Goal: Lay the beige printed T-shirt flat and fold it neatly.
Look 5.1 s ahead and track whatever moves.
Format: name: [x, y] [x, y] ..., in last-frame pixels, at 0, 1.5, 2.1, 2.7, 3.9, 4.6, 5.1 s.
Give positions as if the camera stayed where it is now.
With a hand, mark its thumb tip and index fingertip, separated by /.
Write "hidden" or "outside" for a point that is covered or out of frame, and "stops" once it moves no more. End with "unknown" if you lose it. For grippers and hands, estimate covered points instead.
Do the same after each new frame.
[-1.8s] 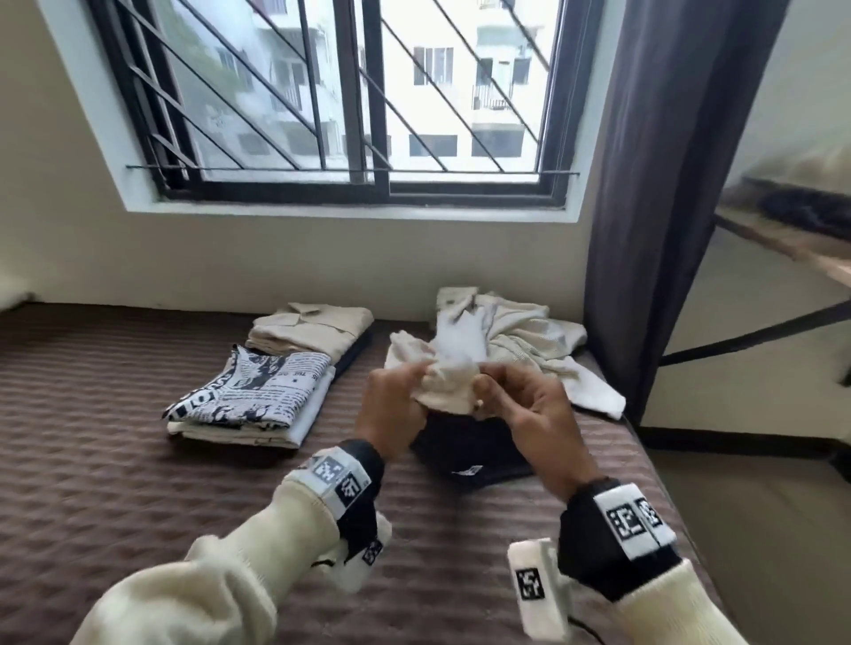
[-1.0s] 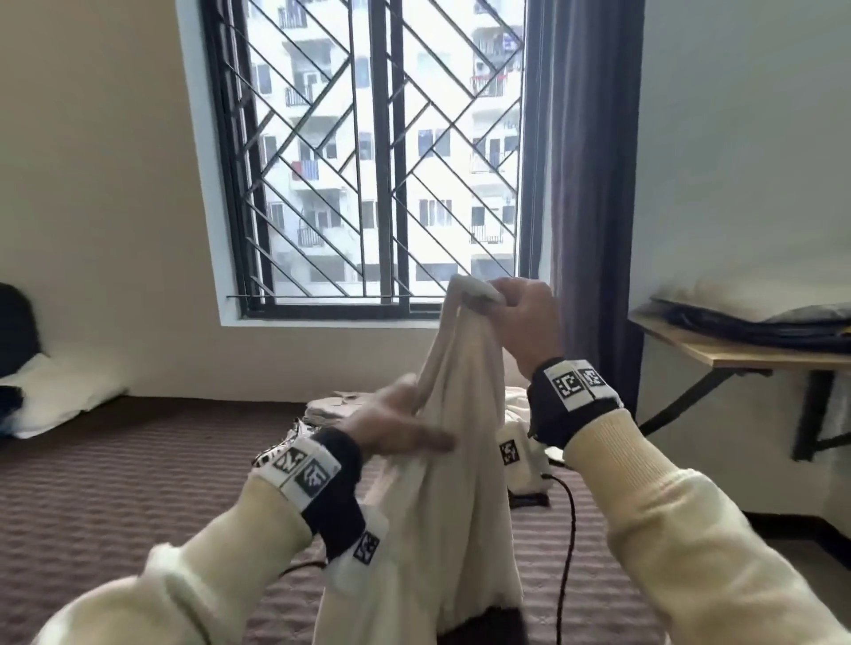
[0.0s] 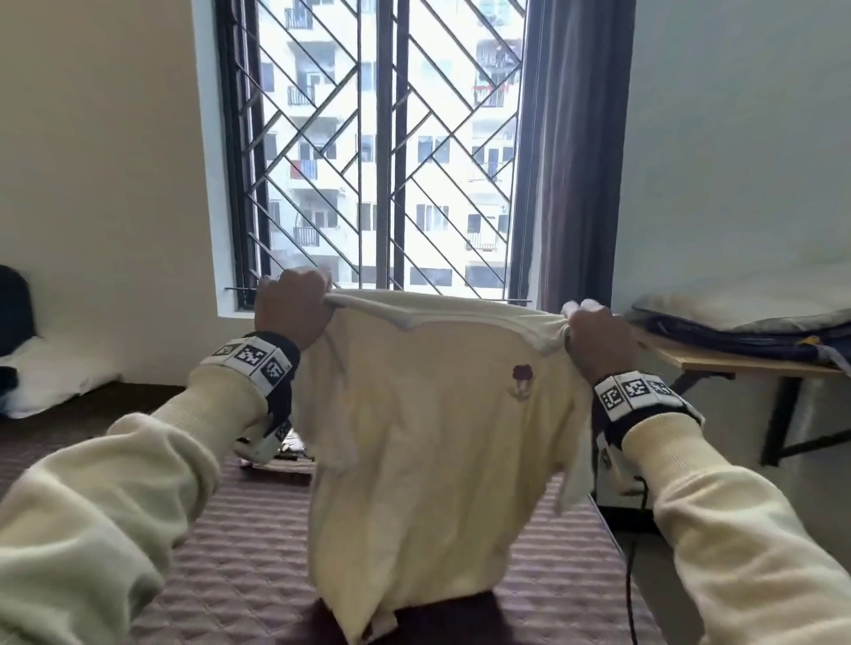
beige T-shirt with floral print: [432, 452] [456, 458] [440, 455] [422, 474] [461, 500] [446, 600] [454, 431]
left hand: [336, 287]/[322, 291] [457, 416]/[439, 356] [402, 379]/[424, 375] [424, 402]/[418, 411] [361, 401]/[359, 419] [354, 584]/[341, 595] [336, 405]/[335, 408]
right hand: [579, 324]/[574, 328] [496, 357]/[501, 373] [522, 434]/[514, 437] [458, 432]/[464, 393] [592, 432]/[585, 445] [532, 608]/[538, 613] [580, 455]/[568, 451]

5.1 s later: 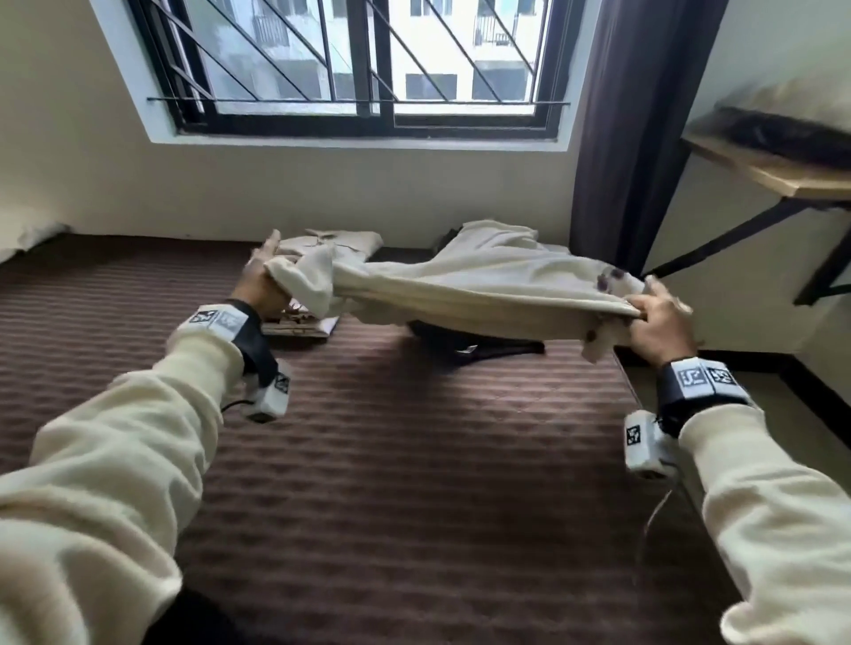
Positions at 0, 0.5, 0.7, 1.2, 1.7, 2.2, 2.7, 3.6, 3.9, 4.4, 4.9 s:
beige T-shirt with floral print: [465, 295] [442, 431] [458, 467] [475, 459] [459, 478] [468, 469] [451, 476] [474, 485] [463, 458] [455, 426] [442, 450]
left hand: [304, 266]/[302, 271] [290, 489]/[287, 501] [289, 533]/[302, 536] [463, 590]/[468, 521] [441, 597]/[470, 579] [304, 457]/[262, 469] [221, 455]/[218, 468] [385, 345]/[389, 331] [408, 357]/[416, 332] [382, 317]/[364, 297] [320, 342]/[296, 333]
right hand: [631, 321]/[614, 314] [660, 515]/[651, 528] [658, 586]/[667, 584] [662, 521]/[682, 542] [643, 538]/[652, 529] [407, 624]/[407, 559] [376, 623]/[374, 596] [585, 388]/[601, 365] [587, 350]/[583, 352] [575, 321]/[584, 306] [557, 422]/[552, 418]

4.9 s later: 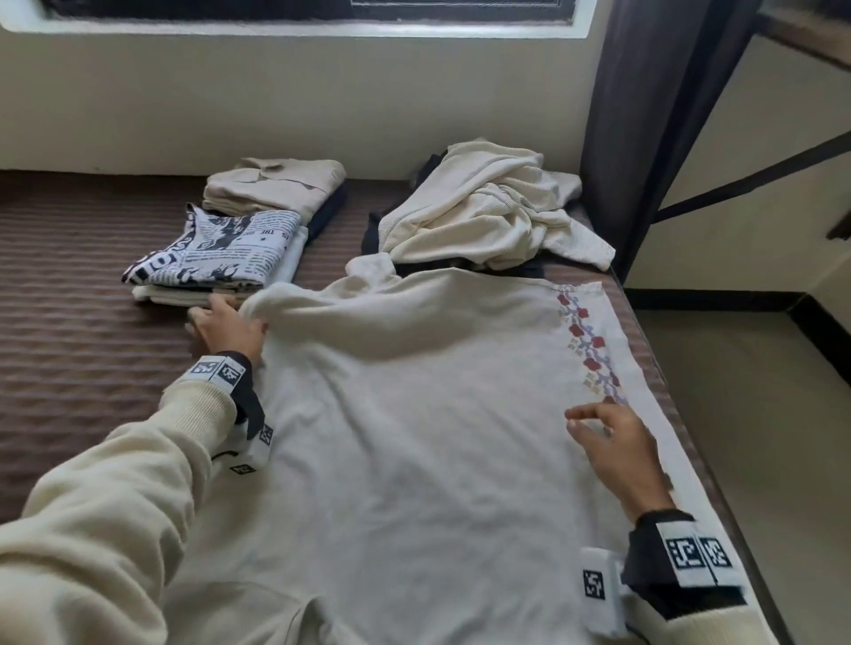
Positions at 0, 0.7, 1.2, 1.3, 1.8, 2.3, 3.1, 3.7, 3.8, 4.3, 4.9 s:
beige T-shirt with floral print: [425, 446] [430, 486] [430, 547] [430, 546] [431, 524] [448, 512] [446, 414] [440, 399] [442, 404] [440, 410] [440, 470]
left hand: [261, 321]/[227, 310] [178, 609]/[166, 558] outside/[118, 616] [165, 584]/[126, 553] outside/[314, 614] [318, 599]/[308, 539] [211, 356]/[213, 359] [213, 413]/[177, 400] [194, 440]/[139, 445] [219, 468]/[228, 492] [174, 515]/[154, 503]
right hand: [570, 423]/[565, 418] [670, 583]/[723, 606] outside/[789, 636] outside/[792, 626] outside outside/[676, 628] [690, 420]/[691, 421] [659, 441]/[677, 447] [671, 453]/[700, 484] [649, 495]/[656, 510] [738, 591]/[731, 601]

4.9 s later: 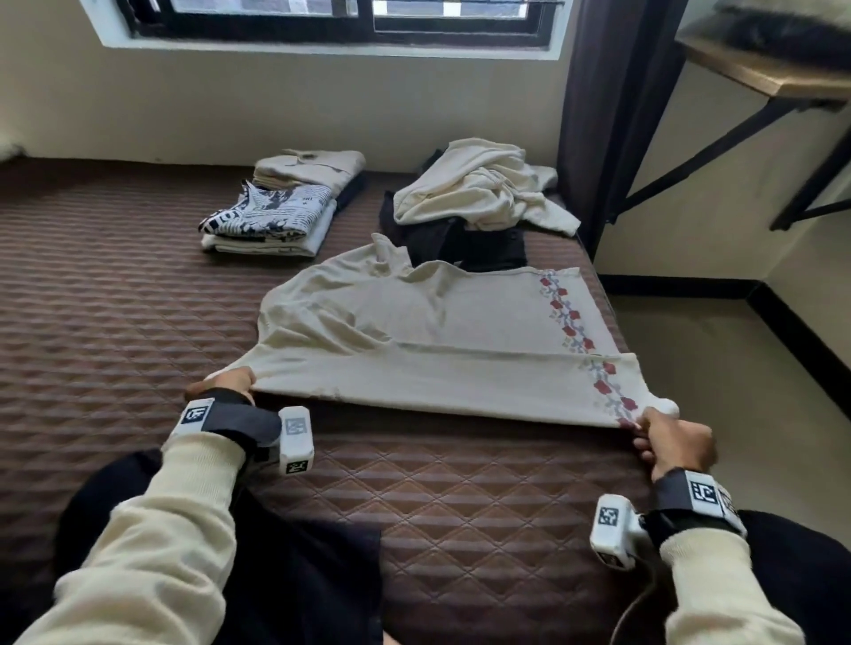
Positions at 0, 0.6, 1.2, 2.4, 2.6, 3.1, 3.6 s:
left hand: [250, 373]/[228, 377] [318, 334]/[289, 322] [286, 304]/[283, 298] [250, 385]/[241, 376] [256, 372]/[248, 369] [259, 349]/[251, 365] [237, 382]/[233, 367]
right hand: [642, 417]/[638, 425] [605, 373]/[611, 347] [603, 323]/[597, 319] [352, 307]/[353, 308] [322, 320]/[337, 307] [318, 287]/[339, 292] [330, 285]/[334, 241]

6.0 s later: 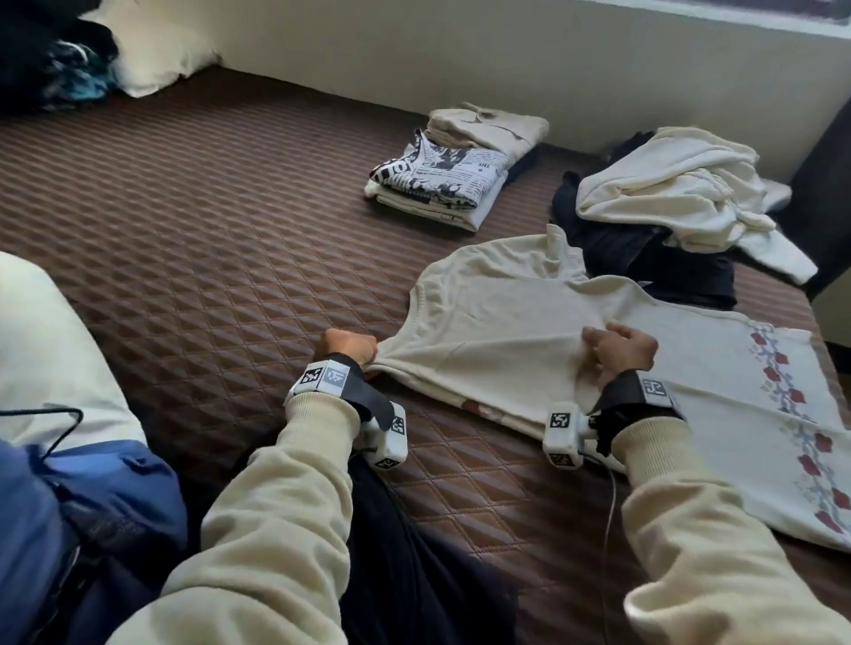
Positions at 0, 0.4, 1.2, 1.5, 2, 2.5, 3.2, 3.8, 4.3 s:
beige T-shirt with floral print: [598, 372] [600, 372] [612, 376] [612, 376] [608, 385] [600, 383] [627, 404] [619, 403] [617, 405]
left hand: [364, 330]/[363, 326] [358, 328]/[359, 318] [543, 356]/[558, 352] [566, 387]/[573, 384] [581, 289]/[596, 275] [582, 277]/[576, 257] [512, 344]/[530, 330] [577, 438]/[595, 405] [453, 295]/[456, 288]
right hand: [578, 328]/[599, 323] [504, 414]/[500, 385] [776, 452]/[762, 443] [765, 466]/[762, 463] [792, 344]/[784, 327] [810, 336]/[795, 330] outside [811, 488]/[786, 463] [562, 343]/[563, 345]

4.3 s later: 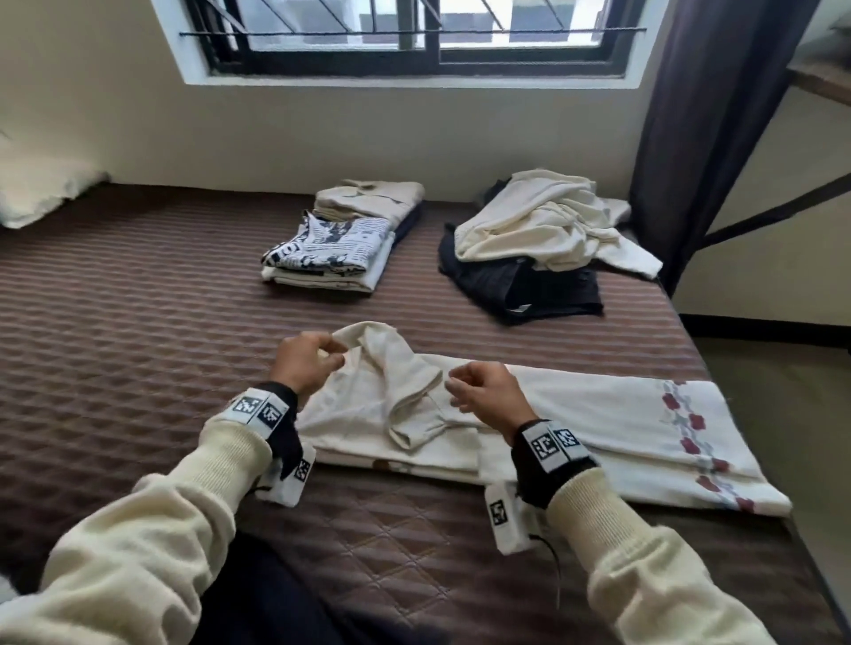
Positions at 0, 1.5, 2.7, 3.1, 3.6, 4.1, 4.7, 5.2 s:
beige T-shirt with floral print: [512, 426] [486, 424] [503, 422] [507, 426] [521, 427] [528, 425] [520, 427] [518, 425]
left hand: [343, 360]/[345, 352] [317, 360]/[327, 341] [320, 347]/[320, 347] [336, 337]/[338, 324] [394, 367]/[382, 379] [450, 423]/[409, 360] [447, 419]/[409, 380] [472, 439]/[425, 389]
right hand: [446, 382]/[448, 383] [393, 368]/[401, 337] [458, 366]/[476, 345] [467, 374]/[490, 366] [449, 426]/[464, 385] [461, 385]/[467, 354] [460, 369]/[478, 382] [479, 381]/[489, 367]

